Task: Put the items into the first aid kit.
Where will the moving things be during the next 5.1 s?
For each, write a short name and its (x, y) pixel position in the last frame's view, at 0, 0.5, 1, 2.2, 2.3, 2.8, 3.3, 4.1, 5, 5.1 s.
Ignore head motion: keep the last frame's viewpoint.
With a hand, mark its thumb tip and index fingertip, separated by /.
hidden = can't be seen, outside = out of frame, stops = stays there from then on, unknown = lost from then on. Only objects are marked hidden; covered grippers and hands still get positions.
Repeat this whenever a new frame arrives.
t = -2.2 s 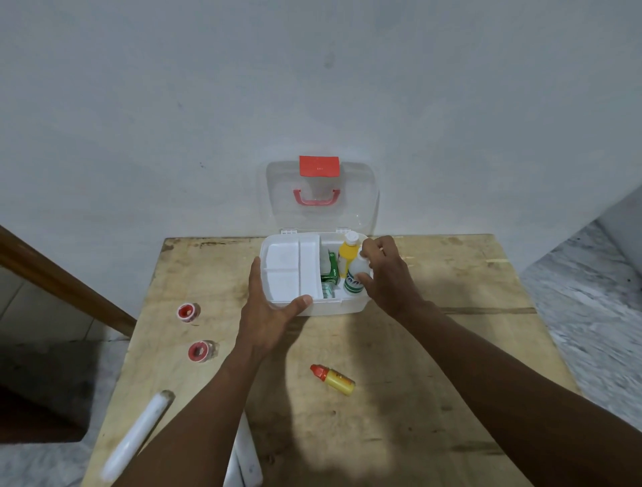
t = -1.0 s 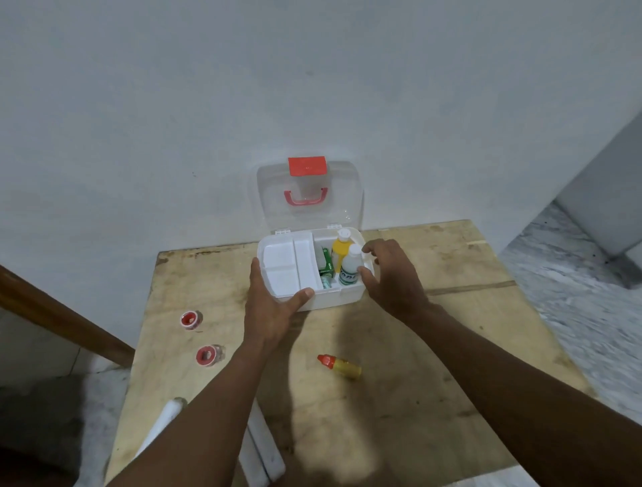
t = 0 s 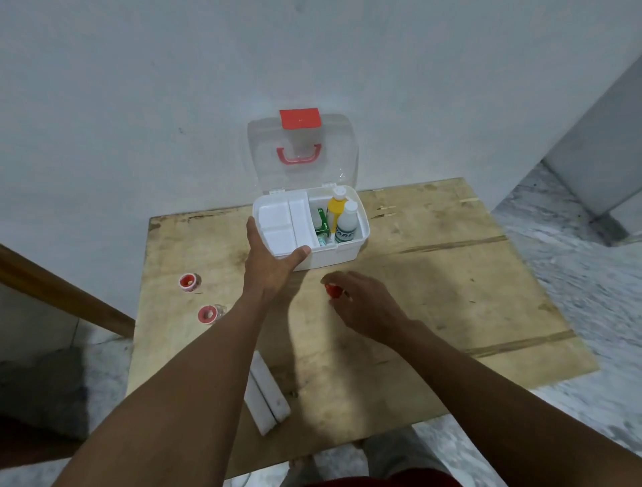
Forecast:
small yellow bottle with red cap: (336, 292) (355, 206) (338, 227) hidden hidden (333, 236) stops
left hand: (307, 249)/(259, 214) (307, 247)/(262, 215) (308, 247)/(259, 216) (307, 247)/(260, 214) (307, 248)/(260, 214) (307, 249)/(259, 215) (310, 246)/(268, 213) (309, 244)/(270, 213) (316, 251)/(246, 239) (320, 269)/(253, 260)
right hand: (332, 296)/(323, 278) (351, 210)/(348, 198) (341, 223)/(339, 220) (344, 237)/(339, 235) (345, 234)/(340, 235) (363, 216)/(364, 217) (363, 251)/(361, 188) (341, 249)/(347, 188) (341, 251)/(342, 193) (343, 251)/(342, 192)

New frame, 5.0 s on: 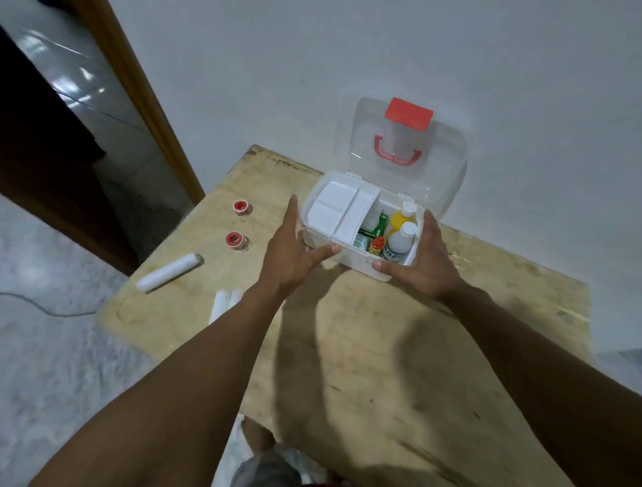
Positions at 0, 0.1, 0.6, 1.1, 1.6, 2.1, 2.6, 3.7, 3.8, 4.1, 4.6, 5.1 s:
pair of white gauze rolls: (225, 306) (225, 306) (228, 318) (231, 308) (231, 315) (309, 238) (382, 207) (392, 233) (391, 234) (385, 236) (389, 244) (390, 251)
left hand: (341, 244)/(293, 196) (332, 260)/(285, 216) (232, 320)/(201, 315) (238, 299)/(225, 318) (237, 306)/(222, 314) (314, 227)/(305, 221) (385, 204)/(386, 196) (378, 236)/(394, 232) (376, 237)/(395, 234) (378, 234)/(390, 238) (376, 248)/(397, 243) (386, 242)/(392, 236)

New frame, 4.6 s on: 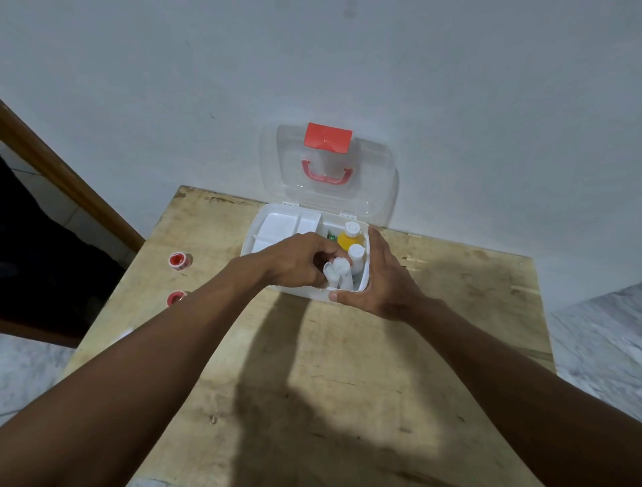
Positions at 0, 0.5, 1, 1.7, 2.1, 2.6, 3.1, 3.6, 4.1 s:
clear plastic first aid kit with red handle: (307, 251) (307, 251) (307, 251) (308, 258) (311, 256) (309, 254) (312, 257) stops
white gauze roll: (124, 334) (124, 334) (124, 334) (124, 334) (112, 352) (125, 345) (150, 293) (290, 217) (297, 236)
left hand: (327, 281)/(347, 270) (336, 270)/(341, 261) (333, 269)/(334, 254) (204, 334)/(192, 317) (119, 369)/(94, 347) (121, 362)/(106, 347) (144, 314)/(136, 306) (289, 227)/(279, 233) (303, 242)/(295, 204)
right hand: (326, 292)/(362, 226) (326, 293)/(362, 226) (326, 293)/(362, 226) (327, 297)/(361, 228) (327, 297)/(356, 233) (328, 301)/(356, 231) (331, 296)/(352, 235) (329, 299)/(362, 224) (330, 298)/(367, 223)

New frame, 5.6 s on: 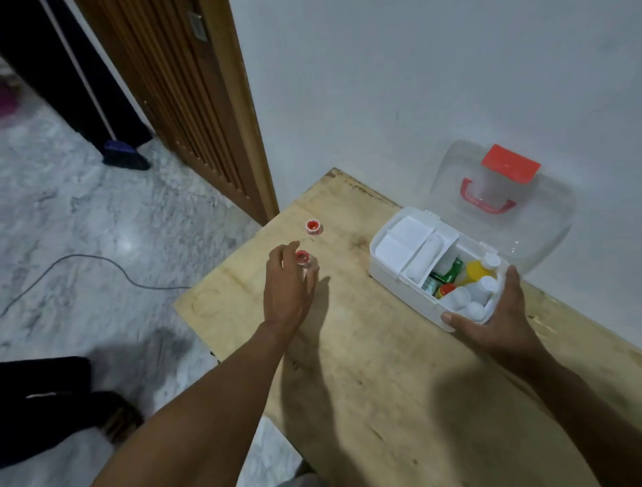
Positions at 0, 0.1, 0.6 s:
left hand: (311, 270)/(296, 246) (319, 260)/(294, 234) (340, 240)/(302, 214)
right hand: (436, 318)/(491, 265) (436, 318)/(491, 266) (433, 310)/(504, 257)

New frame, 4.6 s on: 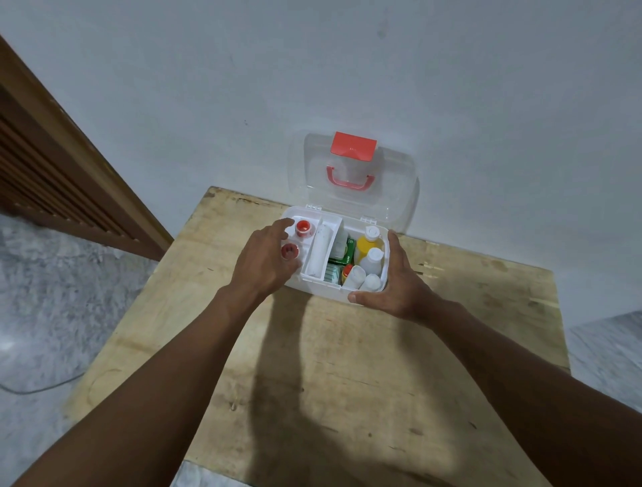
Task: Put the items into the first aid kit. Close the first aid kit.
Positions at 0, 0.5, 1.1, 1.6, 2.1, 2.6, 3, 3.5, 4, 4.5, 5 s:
clear plastic first aid kit with red handle: (333, 253) (331, 254) (324, 251) (319, 249) (319, 247) (315, 249) (317, 250) (319, 253) stops
left hand: (300, 259)/(290, 218) (309, 270)/(277, 217) (311, 278)/(296, 226) (309, 281)/(292, 222) (311, 278)/(294, 223) (309, 282)/(291, 224) (311, 281)/(288, 230) (302, 291)/(278, 219) (296, 265)/(284, 214) (294, 266)/(283, 217) (305, 284)/(284, 222)
right hand: (346, 298)/(381, 231) (346, 298)/(380, 229) (340, 296)/(381, 226) (381, 212)/(403, 184) (364, 163)/(372, 149) (349, 180)/(354, 182) (330, 265)/(338, 265) (330, 284)/(337, 276) (328, 290)/(337, 281) (333, 298)/(372, 258) (321, 287)/(374, 258)

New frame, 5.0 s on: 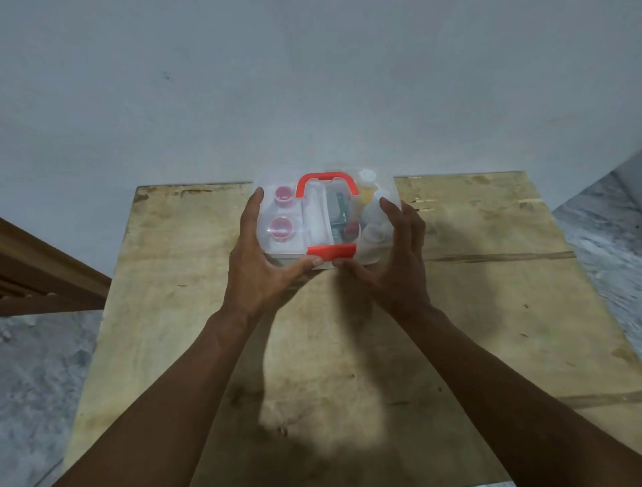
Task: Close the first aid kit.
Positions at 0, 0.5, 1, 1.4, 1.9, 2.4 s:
clear plastic first aid kit with red handle: (327, 215) (327, 218) (328, 216) (327, 213) (328, 207) (322, 179)
left hand: (325, 254)/(267, 190) (324, 255)/(264, 199) (319, 250)/(258, 200) (326, 251)/(261, 198) (323, 247)/(268, 190) (310, 221)/(260, 169)
right hand: (337, 254)/(385, 201) (338, 253)/(387, 201) (337, 249)/(382, 201) (337, 250)/(384, 199) (343, 243)/(390, 182) (333, 208)/(368, 162)

